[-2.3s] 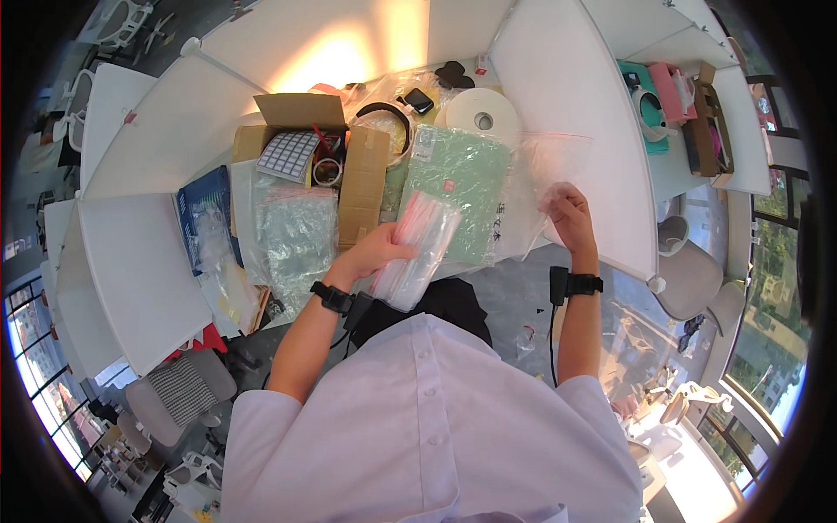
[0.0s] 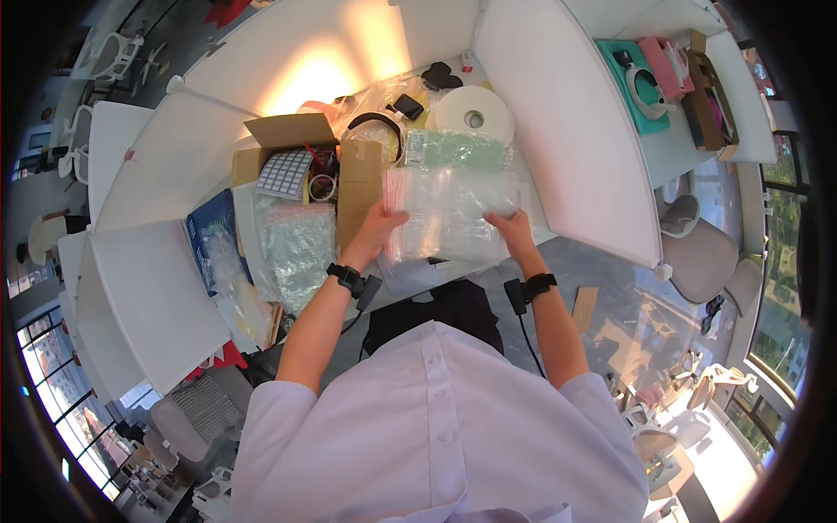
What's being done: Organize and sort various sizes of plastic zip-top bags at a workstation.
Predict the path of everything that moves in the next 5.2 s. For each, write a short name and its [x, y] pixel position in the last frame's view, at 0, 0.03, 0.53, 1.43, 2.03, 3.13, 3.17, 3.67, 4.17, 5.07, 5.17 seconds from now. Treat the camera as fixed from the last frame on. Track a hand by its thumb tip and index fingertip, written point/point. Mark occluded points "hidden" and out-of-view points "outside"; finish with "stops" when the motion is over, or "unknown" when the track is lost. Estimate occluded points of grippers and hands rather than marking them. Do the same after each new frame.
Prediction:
stack of clear red-strip zip bags: [451, 213] [452, 213] [456, 194] [458, 217] [456, 221] [454, 216] [454, 216] [452, 215] [454, 214] [452, 219] [460, 218]
small pile of clear red-strip zip bags: [299, 251] [299, 251] [299, 251] [299, 251] [299, 251] [299, 251] [305, 261] [306, 269] [342, 284] [451, 219] [458, 219]
left hand: [411, 217]/[413, 209] [409, 216]/[412, 206] [426, 214]/[419, 195] [420, 213]/[416, 207] [422, 213]/[413, 206] [302, 230]/[305, 202] [302, 228]/[305, 200] [296, 229]/[298, 226] [311, 285]/[315, 274] [420, 213]/[408, 199] [423, 211]/[406, 196]
right hand: [484, 219]/[486, 210] [486, 216]/[488, 208] [484, 211]/[489, 195] [484, 216]/[487, 207] [488, 231]/[486, 233] [493, 222]/[494, 216] [493, 223]/[494, 217] [493, 222]/[493, 217] [491, 222]/[491, 218] [497, 215]/[489, 213] [503, 211]/[494, 211]

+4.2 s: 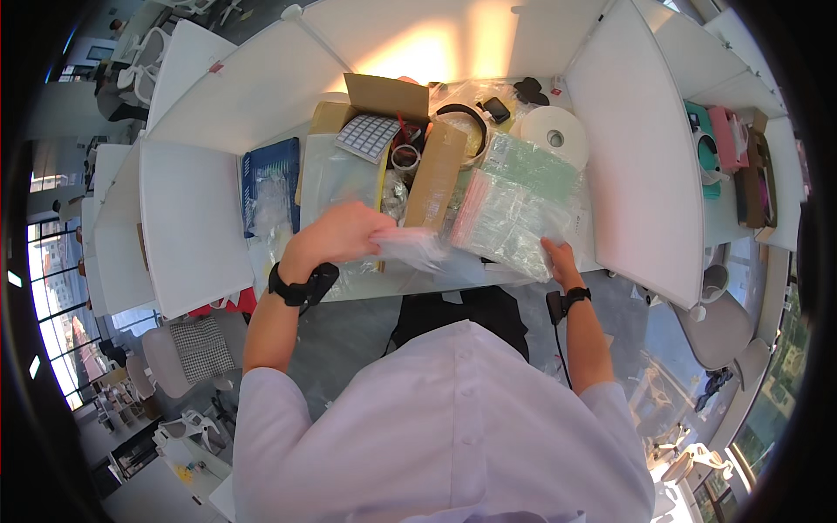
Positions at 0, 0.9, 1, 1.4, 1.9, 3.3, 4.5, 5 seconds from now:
stack of clear red-strip zip bags: [510, 224] [511, 225] [518, 226] [514, 225] [518, 230] [530, 244] [523, 222] [477, 291]
small pile of clear red-strip zip bags: [413, 248] [510, 226] [517, 227] hidden hidden hidden hidden hidden
left hand: [375, 245]/[382, 234] [483, 212]/[474, 197] [486, 210]/[473, 192] [485, 218]/[462, 187] [484, 223]/[477, 208] [483, 232]/[494, 207] [484, 213]/[484, 205] [447, 282]/[451, 276]
right hand: [543, 239]/[543, 237] [551, 234]/[542, 232] [558, 231]/[547, 230] [540, 240]/[540, 235] [543, 239]/[541, 236] [566, 260]/[559, 237] [560, 227]/[557, 223] [515, 291]/[511, 291]

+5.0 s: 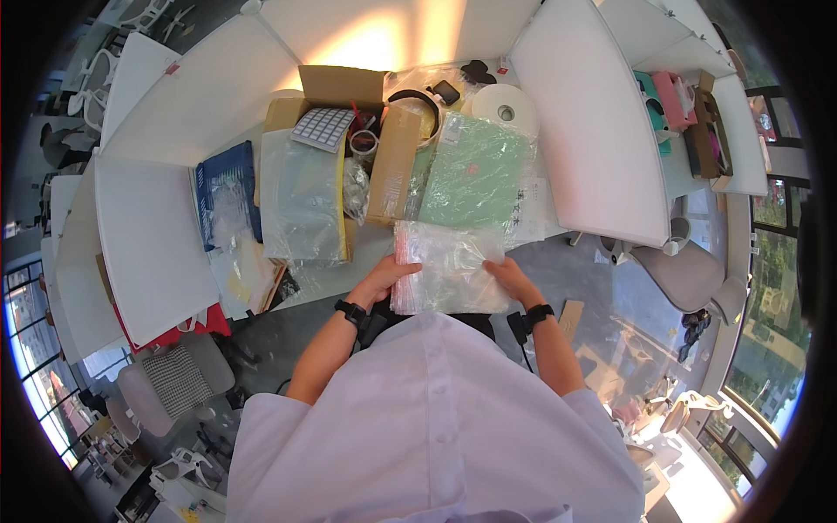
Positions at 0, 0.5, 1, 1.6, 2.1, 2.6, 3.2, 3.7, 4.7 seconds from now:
stack of clear red-strip zip bags: [449, 267] [435, 270] [446, 241] [486, 188] [490, 176] [486, 184] [484, 186] [492, 172] [492, 172]
single clear zip bag: hidden hidden hidden hidden [421, 83] [435, 85] [451, 66] [476, 83] [505, 185]
left hand: [417, 264]/[419, 258] [405, 268]/[409, 259] [411, 230]/[415, 227] [446, 190]/[449, 194] [449, 179]/[438, 168] [418, 88]/[409, 85] [424, 63]/[423, 63] [445, 76]/[445, 72] [473, 167]/[485, 180]
right hand: [484, 264]/[480, 265] [482, 270]/[482, 259] [498, 237]/[497, 225] [520, 186]/[521, 179] [518, 191]/[518, 186] [518, 198]/[518, 193] [517, 199]/[517, 193] [527, 177]/[537, 165] [541, 193]/[530, 185]

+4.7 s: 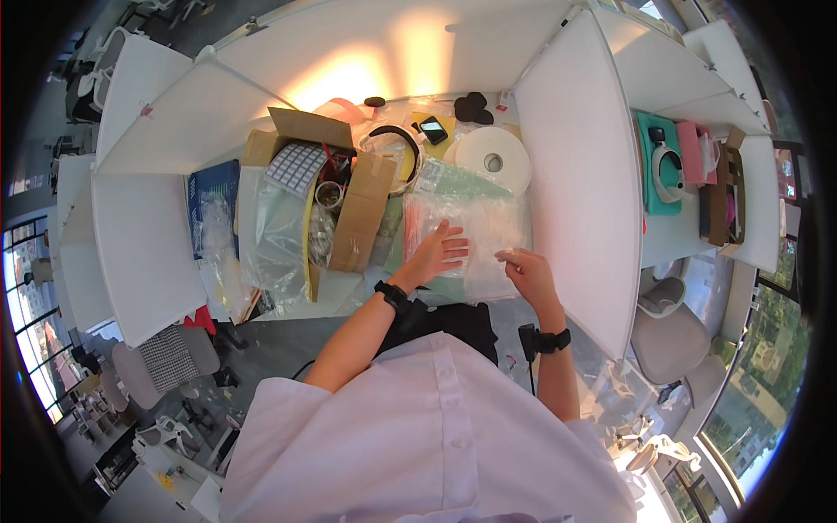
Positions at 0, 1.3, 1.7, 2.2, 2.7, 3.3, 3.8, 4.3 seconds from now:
stack of clear red-strip zip bags: [464, 233] [464, 233] [464, 233] [461, 237] [462, 236] [462, 248] [459, 243] [468, 257]
single clear zip bag: [476, 248] [471, 243] [463, 244] [461, 240] hidden hidden hidden hidden
left hand: [447, 223]/[462, 233] [452, 253]/[456, 257] [430, 244]/[426, 247] [422, 233]/[403, 221] [425, 234]/[408, 219] [430, 245]/[431, 238] [425, 240]/[426, 236] [437, 257]/[438, 253]
right hand: [512, 264]/[502, 254] [508, 261]/[505, 246] [516, 267]/[515, 263] [506, 252]/[521, 242] [497, 243]/[514, 234] [495, 247]/[496, 241] [496, 247]/[499, 241] [504, 253]/[502, 245]

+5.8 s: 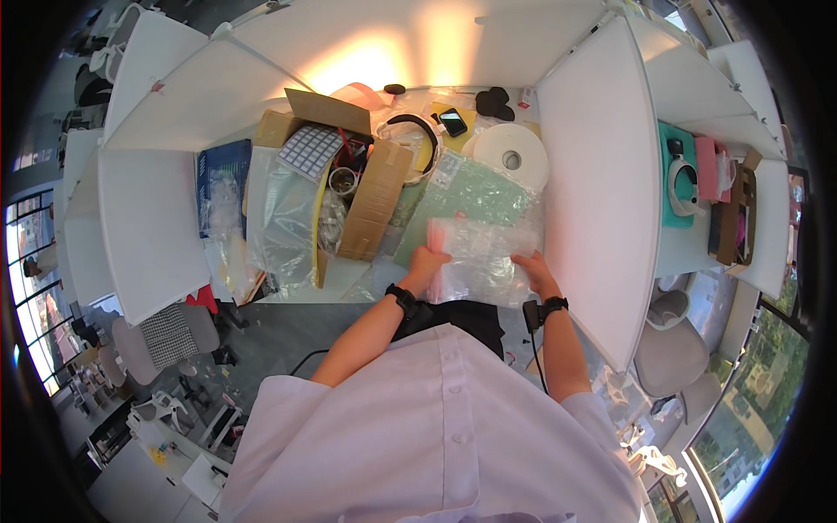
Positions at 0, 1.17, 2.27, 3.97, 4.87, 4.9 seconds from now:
stack of clear red-strip zip bags: [481, 259] [492, 259] [483, 214] [469, 232] [460, 238] [459, 238]
left hand: [450, 259]/[442, 256] [469, 251]/[463, 248] [443, 223]/[442, 211] [438, 222]/[436, 219] [387, 115]/[388, 115] [387, 117]/[387, 116]
right hand: [513, 257]/[513, 249] [516, 257]/[515, 250] [525, 227]/[526, 215] [506, 238]/[508, 229] [500, 249]/[501, 239] [500, 249]/[501, 239]

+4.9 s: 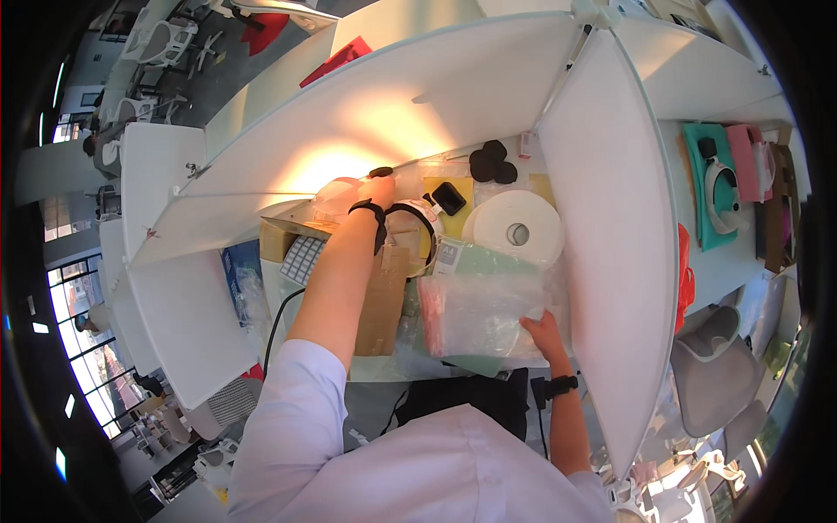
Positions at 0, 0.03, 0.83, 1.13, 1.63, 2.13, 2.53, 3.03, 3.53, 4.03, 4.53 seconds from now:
clear bag with square label: [416, 180] [416, 180] [450, 199] [479, 290] [486, 296] [488, 296] [509, 312] [496, 300] [502, 298] [501, 308] [504, 310]
small clear bag with square label: [411, 180] [411, 180] [450, 191] [462, 282] [468, 282] [467, 294] [488, 306] [456, 260] [459, 209] [466, 176] [484, 170]
left hand: [385, 195]/[386, 193] [385, 196]/[386, 194] [435, 150]/[441, 160] [448, 233]/[461, 236] [434, 267]/[437, 271] [470, 333]/[477, 329] [501, 347]/[511, 345] [456, 289]/[467, 288] [454, 233]/[463, 238] [434, 179]/[439, 171] [435, 175]/[434, 174]
right hand: [522, 320]/[525, 306] [522, 320]/[525, 306] [523, 320]/[524, 307] [522, 318]/[522, 305] [522, 314]/[522, 302] [522, 312]/[522, 299] [527, 308]/[525, 297] [526, 304]/[527, 291] [529, 306]/[528, 296] [530, 312]/[527, 303] [530, 315]/[528, 306]

